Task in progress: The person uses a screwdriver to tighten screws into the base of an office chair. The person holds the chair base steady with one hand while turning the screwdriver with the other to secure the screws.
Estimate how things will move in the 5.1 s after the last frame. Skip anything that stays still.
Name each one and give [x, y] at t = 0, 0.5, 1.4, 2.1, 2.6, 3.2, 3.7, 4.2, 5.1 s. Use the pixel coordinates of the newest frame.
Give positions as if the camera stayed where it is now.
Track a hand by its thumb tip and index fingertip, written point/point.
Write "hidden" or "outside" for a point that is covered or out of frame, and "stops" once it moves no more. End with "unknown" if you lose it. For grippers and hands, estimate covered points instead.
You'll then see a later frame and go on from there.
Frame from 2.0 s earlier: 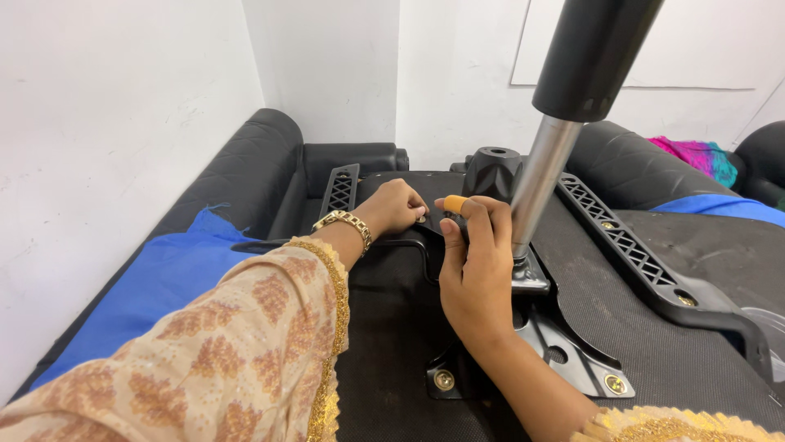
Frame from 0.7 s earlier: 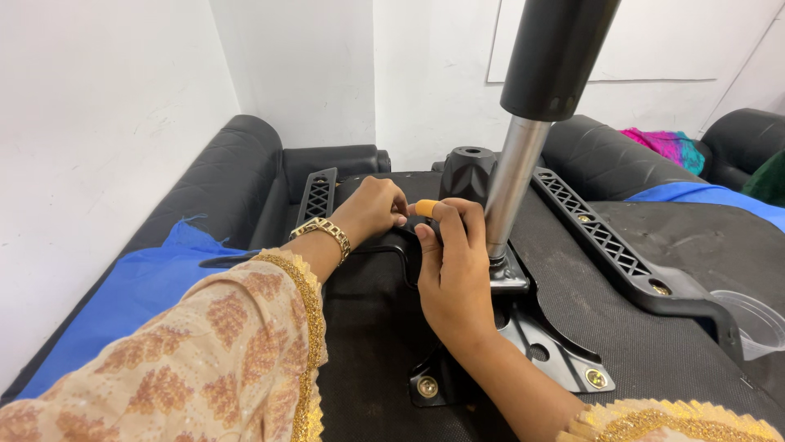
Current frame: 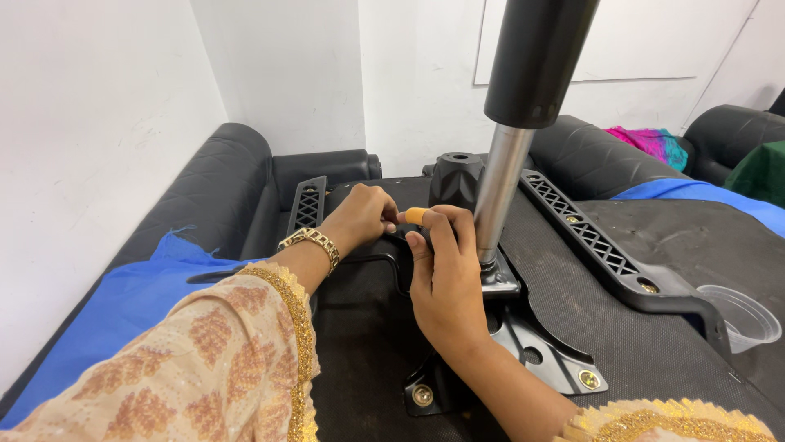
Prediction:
left hand: [393, 227]/[397, 217] [402, 224]/[379, 221] [394, 229]/[381, 235] [392, 231]/[382, 229] [388, 234]/[381, 229] [383, 231]/[375, 237] [391, 220]/[379, 215] [391, 227]/[388, 222] [394, 223]/[390, 217]
right hand: [413, 235]/[418, 221] [412, 236]/[416, 222] [410, 237]/[405, 224] [403, 241]/[400, 226] [401, 243]/[401, 224] [390, 251]/[386, 231] [395, 250]/[384, 234] [397, 247]/[392, 230] [397, 250]/[392, 232]

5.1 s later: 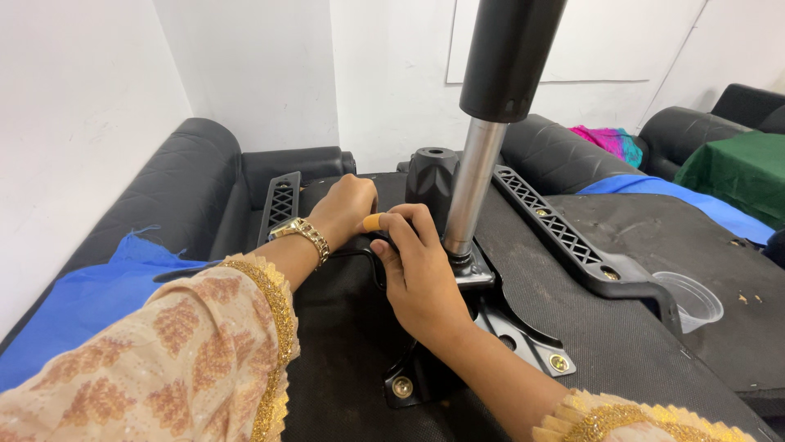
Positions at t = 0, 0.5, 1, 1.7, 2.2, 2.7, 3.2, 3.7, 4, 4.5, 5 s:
black-handled screwdriver: hidden hidden [386, 241] [369, 132] [382, 129] [383, 145] [384, 148] [368, 139] [363, 139] [361, 138] [355, 141]
right hand: [375, 243]/[370, 225] [380, 248]/[366, 227] [385, 251]/[367, 202] [357, 145]/[353, 93] [371, 94]/[400, 36] [368, 106]/[391, 56] [369, 107]/[399, 58] [334, 106]/[355, 59] [343, 91]/[347, 57] [340, 79]/[340, 54] [343, 89]/[344, 59]

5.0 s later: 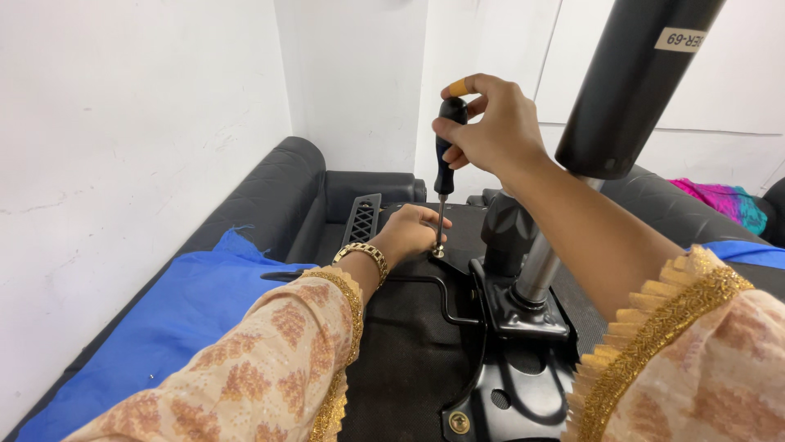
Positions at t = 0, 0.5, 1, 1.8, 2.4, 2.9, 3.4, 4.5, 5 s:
black-handled screwdriver: [445, 173] [445, 172] [446, 171] [445, 171] [450, 172] [441, 170] [450, 170] [463, 179] [461, 167]
left hand: [432, 238]/[447, 228] [455, 197]/[438, 206] [458, 195]/[439, 199] [456, 194]/[440, 183] [460, 194]/[452, 189] [448, 190]/[446, 197] [455, 203]/[456, 208] [468, 206]/[470, 211] [463, 205]/[466, 214]
right hand: [443, 126]/[446, 97] [445, 122]/[448, 98] [443, 123]/[441, 101] [443, 122]/[446, 97] [437, 122]/[456, 102] [444, 126]/[440, 91] [431, 57]/[441, 72] [472, 61]/[478, 73] [453, 71]/[453, 90]

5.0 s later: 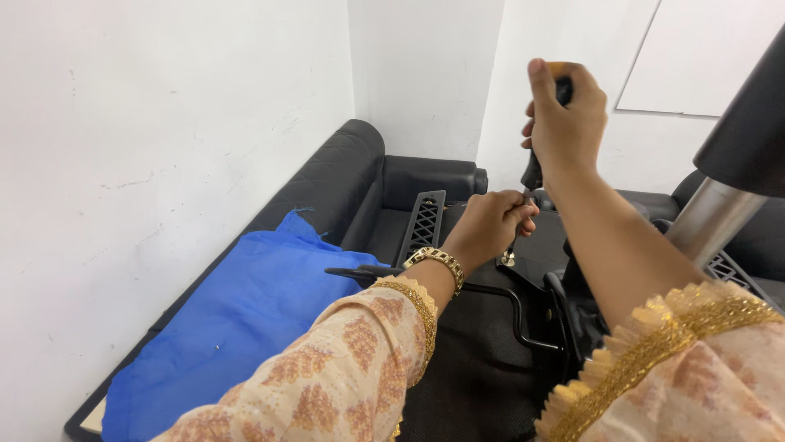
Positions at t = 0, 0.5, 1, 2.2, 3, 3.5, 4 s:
left hand: [531, 210]/[532, 219] [529, 215]/[523, 221] [524, 216]/[524, 219] [527, 219]/[510, 219] [529, 216]/[514, 210] [534, 214]/[514, 205] [526, 214]/[515, 218]
right hand: [541, 63]/[536, 84] [518, 119]/[554, 103] [506, 125]/[542, 99] [514, 116]/[535, 96] [523, 120]/[556, 105] [533, 123]/[551, 104] [529, 125]/[537, 97]

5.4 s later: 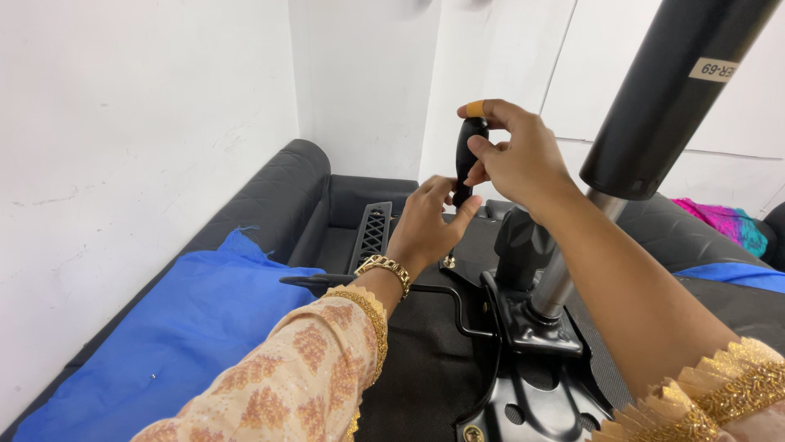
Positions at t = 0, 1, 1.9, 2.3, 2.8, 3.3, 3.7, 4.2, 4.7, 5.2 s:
left hand: [482, 202]/[463, 194] [474, 196]/[464, 185] [490, 199]/[461, 176] [486, 201]/[462, 192] [490, 201]/[468, 181] [486, 203]/[469, 188] [480, 195]/[465, 190] [476, 193]/[459, 183] [477, 197]/[459, 172] [484, 201]/[466, 190]
right hand: [470, 141]/[462, 113] [463, 138]/[461, 111] [462, 151]/[475, 127] [476, 148]/[479, 116] [484, 139]/[486, 114] [478, 143]/[487, 118] [473, 141]/[469, 111] [470, 142]/[471, 112] [467, 143]/[474, 112] [478, 141]/[482, 113]

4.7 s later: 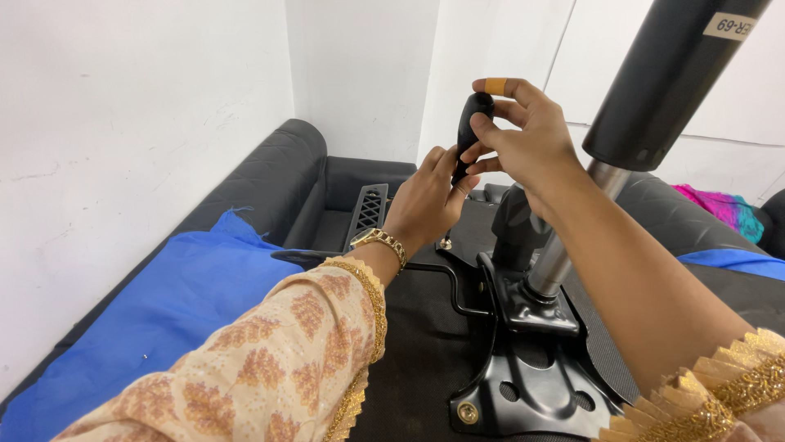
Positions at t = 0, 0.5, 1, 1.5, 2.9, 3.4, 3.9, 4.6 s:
left hand: [477, 179]/[460, 154] [484, 182]/[466, 171] [486, 183]/[463, 183] [480, 182]/[459, 170] [482, 186]/[465, 189] [479, 186]/[463, 186] [481, 184]/[466, 185] [482, 187]/[465, 192]
right hand: [469, 120]/[476, 89] [480, 119]/[485, 90] [484, 107]/[489, 87] [469, 116]/[478, 93] [463, 130]/[485, 105] [474, 127]/[493, 99] [466, 126]/[488, 102] [463, 129]/[480, 100]

